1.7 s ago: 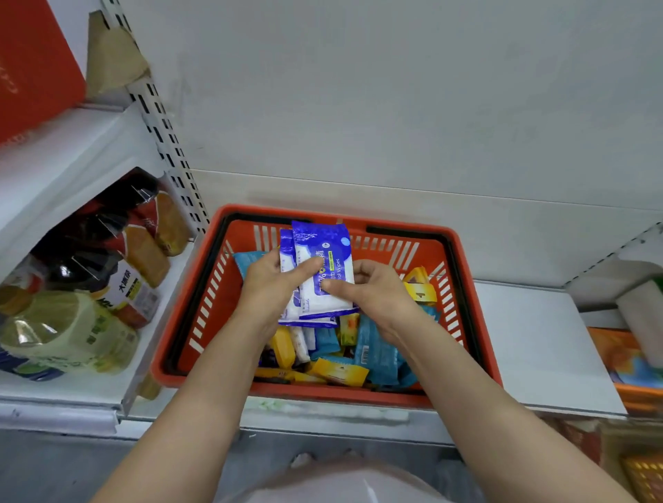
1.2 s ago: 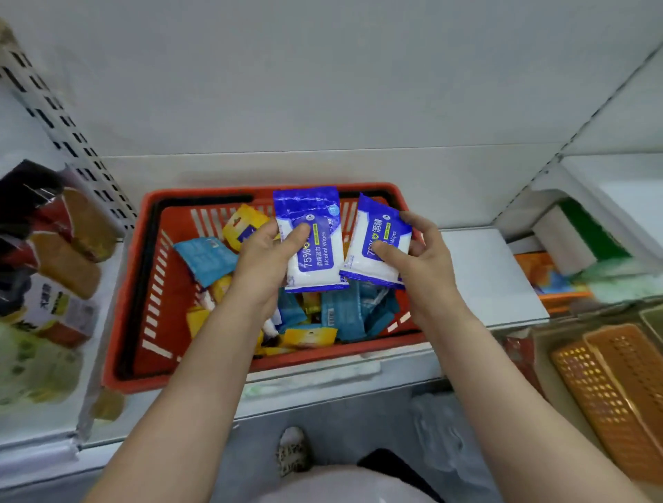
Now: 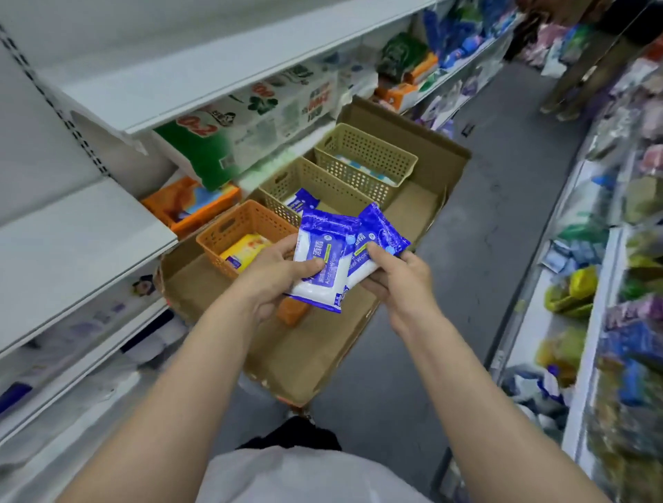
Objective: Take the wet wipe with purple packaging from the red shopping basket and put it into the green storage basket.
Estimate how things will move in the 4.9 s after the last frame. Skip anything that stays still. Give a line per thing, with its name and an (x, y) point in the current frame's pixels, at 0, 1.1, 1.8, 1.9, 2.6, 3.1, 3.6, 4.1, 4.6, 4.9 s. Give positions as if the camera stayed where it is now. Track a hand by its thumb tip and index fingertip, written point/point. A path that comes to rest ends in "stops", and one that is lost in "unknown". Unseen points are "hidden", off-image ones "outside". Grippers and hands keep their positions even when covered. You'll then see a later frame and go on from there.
purple wet wipe pack: (370, 244) (319, 206) (315, 209) (326, 201) stops
purple wet wipe pack: (324, 259) (284, 195) (286, 190) (291, 189) (303, 167) (307, 169) (323, 178) (320, 176) (343, 227) (342, 226)
left hand: (325, 266)/(323, 241) (281, 210)/(269, 216) (275, 199)/(268, 206) (280, 198)/(274, 203) (296, 184)/(286, 196) (290, 184)/(284, 189) (306, 184)/(306, 188) (303, 202)/(288, 209) (309, 213)/(292, 213) (308, 211)/(287, 209)
right hand: (366, 248)/(367, 245) (315, 213)/(315, 211) (316, 213)/(304, 207) (302, 187)/(296, 183) (307, 178)/(305, 176) (310, 183)/(306, 179) (309, 180)/(303, 172) (318, 180)/(316, 180) (340, 227)/(329, 225) (337, 229)/(329, 225)

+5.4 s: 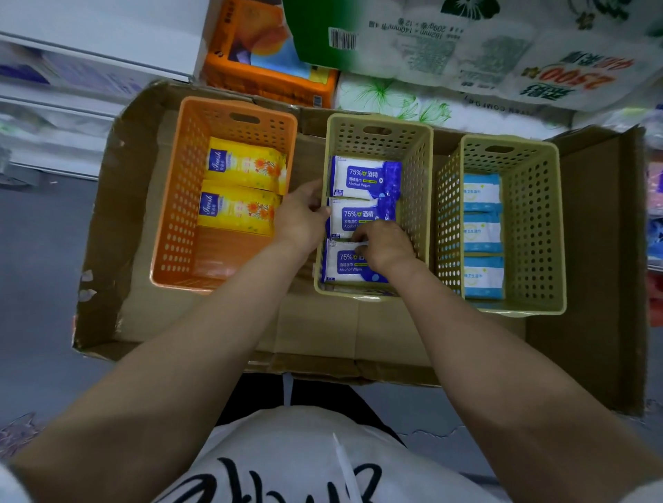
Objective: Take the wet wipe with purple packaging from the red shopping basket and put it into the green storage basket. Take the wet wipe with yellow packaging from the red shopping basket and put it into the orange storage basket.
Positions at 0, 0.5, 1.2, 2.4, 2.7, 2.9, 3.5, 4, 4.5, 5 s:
left hand: (328, 204)/(321, 177) (327, 207)/(322, 175) (223, 167)/(220, 140) outside outside outside outside outside outside outside
right hand: (356, 246)/(353, 236) (359, 247)/(360, 237) (335, 168)/(354, 145) outside outside outside outside outside outside outside

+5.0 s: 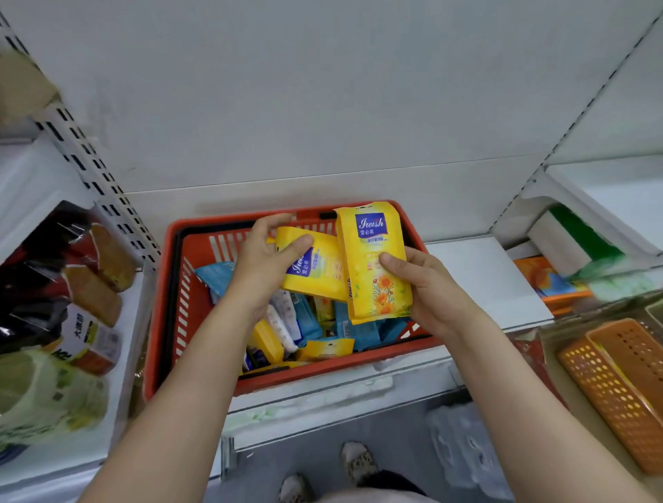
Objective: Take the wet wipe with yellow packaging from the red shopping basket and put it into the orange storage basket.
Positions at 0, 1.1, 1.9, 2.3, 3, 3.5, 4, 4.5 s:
yellow wet wipe pack: (374, 261) outside outside (651, 444) (657, 442) stops
yellow wet wipe pack: (312, 263) (659, 406) (582, 363) (587, 394) (614, 348) (569, 367) (565, 365) (571, 362)
left hand: (311, 236)/(294, 218) outside (637, 363)/(607, 352) (648, 396)/(616, 389) (628, 363)/(585, 353) (630, 383)/(591, 361) (633, 381)/(592, 360) (635, 381)/(596, 367)
right hand: (381, 260)/(367, 253) outside outside/(655, 402) (658, 442)/(627, 420) outside/(650, 332) (603, 357)/(589, 346) (609, 371)/(588, 343) (616, 365)/(596, 339)

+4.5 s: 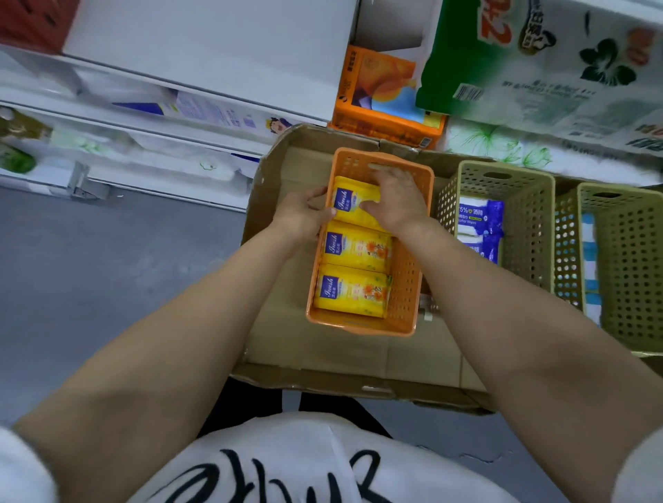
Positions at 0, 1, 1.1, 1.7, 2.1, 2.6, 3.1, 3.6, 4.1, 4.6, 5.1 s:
yellow wet wipe pack: hidden outside outside outside outside outside outside outside outside outside (199, 312)
yellow wet wipe pack: hidden hidden hidden outside outside outside outside outside outside outside (100, 163)
left hand: (335, 209)/(324, 188) outside outside outside outside outside outside outside outside outside (121, 153)/(141, 134)
right hand: (362, 203)/(371, 172) outside outside outside outside outside outside outside outside outside (233, 317)/(276, 316)

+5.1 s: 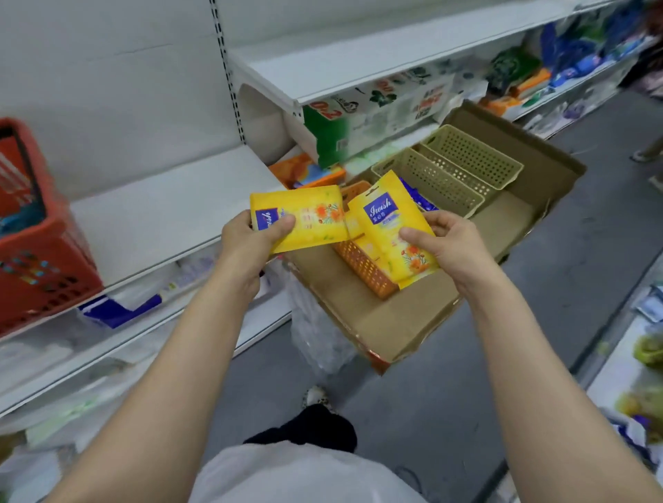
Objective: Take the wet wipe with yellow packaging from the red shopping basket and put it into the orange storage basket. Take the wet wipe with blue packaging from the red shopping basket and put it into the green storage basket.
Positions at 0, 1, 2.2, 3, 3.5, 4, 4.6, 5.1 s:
yellow wet wipe pack: (395, 228) (371, 245) (372, 238) stops
yellow wet wipe pack: (300, 218) (338, 222) (398, 252) (397, 265) stops
left hand: (294, 219)/(283, 215) (334, 223)/(321, 229) (364, 246)/(349, 243) (365, 245)/(351, 241) (364, 247)/(350, 245) (362, 244)/(350, 245) (221, 253)/(195, 239) outside
right hand: (400, 235)/(410, 224) (368, 241)/(358, 231) (390, 249)/(379, 243) (368, 239)/(356, 224) (366, 246)/(357, 229) (365, 237)/(359, 225) (316, 170)/(307, 151) (64, 206)/(55, 177)

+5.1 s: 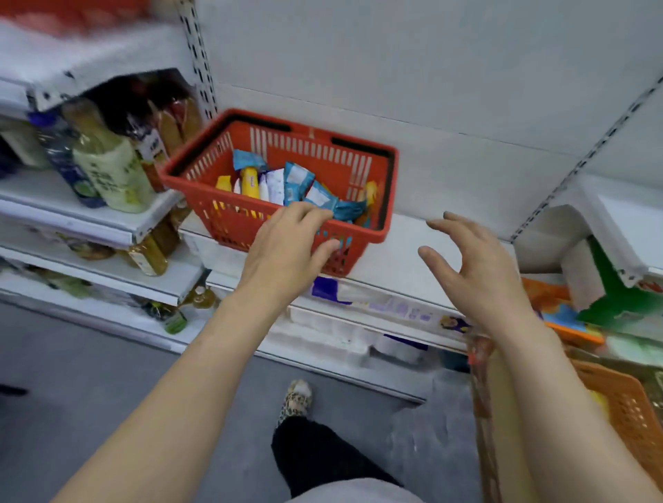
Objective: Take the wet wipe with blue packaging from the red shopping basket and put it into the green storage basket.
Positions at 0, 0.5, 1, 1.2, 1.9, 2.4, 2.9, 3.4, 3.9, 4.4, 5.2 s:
blue wet wipe pack: hidden (318, 205) (322, 185) (312, 193) (266, 157) (302, 137) (424, 240) outside outside outside outside
blue wet wipe pack: hidden hidden hidden (339, 202) (325, 192) (347, 151) (493, 292) outside outside outside outside
left hand: (333, 242)/(326, 214) (282, 168)/(277, 152) (337, 165)/(330, 153) (324, 185)/(330, 166) (276, 150)/(269, 142) (310, 131)/(306, 125) (416, 244)/(422, 214) outside/(636, 492) outside outside outside
right hand: (424, 250)/(429, 225) (327, 176)/(334, 170) (330, 176)/(339, 171) (336, 168)/(335, 167) (314, 199)/(332, 203) (345, 161)/(357, 161) (512, 297)/(541, 314) outside outside outside outside

